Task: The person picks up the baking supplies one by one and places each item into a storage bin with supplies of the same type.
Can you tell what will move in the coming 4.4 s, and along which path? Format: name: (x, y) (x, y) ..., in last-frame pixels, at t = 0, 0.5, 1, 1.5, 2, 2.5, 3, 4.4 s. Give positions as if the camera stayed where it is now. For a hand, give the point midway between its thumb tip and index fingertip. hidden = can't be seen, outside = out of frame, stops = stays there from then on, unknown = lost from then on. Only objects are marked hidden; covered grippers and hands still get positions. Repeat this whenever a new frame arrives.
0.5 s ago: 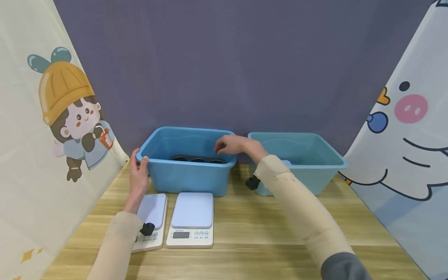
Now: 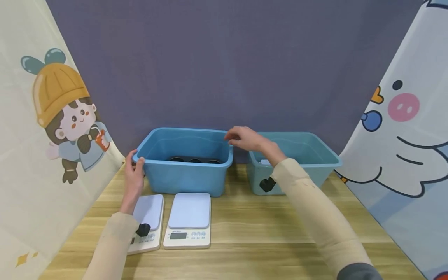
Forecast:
left hand: (138, 154) (142, 159) (142, 160) (140, 159) (138, 158) (139, 157) (139, 157) (144, 173)
right hand: (228, 141) (258, 137) (286, 138) (311, 139) (330, 144) (334, 148) (336, 150) (343, 153)

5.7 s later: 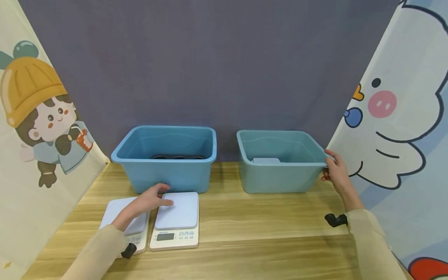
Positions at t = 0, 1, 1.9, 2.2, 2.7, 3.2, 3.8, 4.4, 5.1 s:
white digital kitchen scale: (176, 220) (186, 224) (192, 222) (195, 220) (199, 216) (215, 201) (230, 178) (244, 156) (254, 137)
left hand: (171, 197) (179, 205) (183, 203) (185, 200) (189, 197) (202, 185) (217, 163) (232, 140) (245, 118)

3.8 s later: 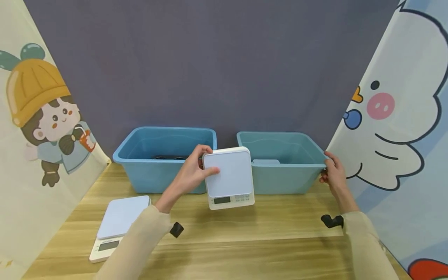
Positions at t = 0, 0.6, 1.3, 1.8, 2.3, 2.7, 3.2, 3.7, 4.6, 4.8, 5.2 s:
white digital kitchen scale: (230, 178) (243, 156) (253, 137) (267, 125) (268, 129) (269, 137) (272, 149) (271, 153) (260, 157) stops
left hand: (217, 163) (232, 140) (244, 119) (257, 108) (261, 115) (264, 122) (269, 134) (267, 147) (266, 150) (263, 146) (257, 142)

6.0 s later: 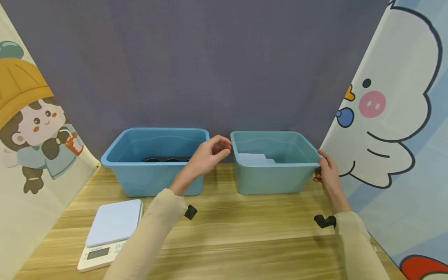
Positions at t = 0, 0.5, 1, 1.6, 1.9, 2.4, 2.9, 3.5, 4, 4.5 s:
left hand: (233, 149) (215, 150) (191, 154) (174, 167) (162, 172) (137, 183) (122, 194) (111, 202) (104, 205) (102, 208)

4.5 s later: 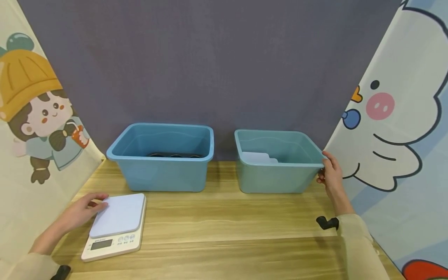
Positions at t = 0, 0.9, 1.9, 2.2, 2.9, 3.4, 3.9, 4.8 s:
white digital kitchen scale: (115, 226) (116, 226) (130, 219) (131, 219) (140, 213) (155, 208) (177, 191) (210, 168)
left hand: (106, 201) (110, 206) (112, 200) (116, 200) (124, 197) (139, 188) (154, 175) (189, 154)

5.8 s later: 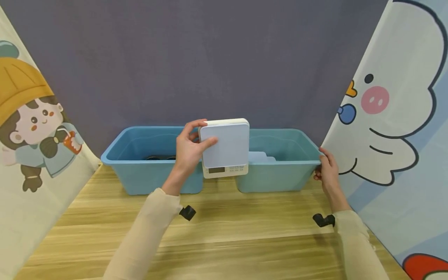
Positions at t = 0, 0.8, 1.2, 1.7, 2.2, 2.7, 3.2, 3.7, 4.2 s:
white digital kitchen scale: (225, 149) (250, 124) (259, 121) (267, 132) (262, 147) (260, 149) (255, 154) stops
left hand: (213, 132) (239, 106) (249, 102) (258, 112) (256, 131) (254, 135) (255, 137) (249, 137) (248, 144)

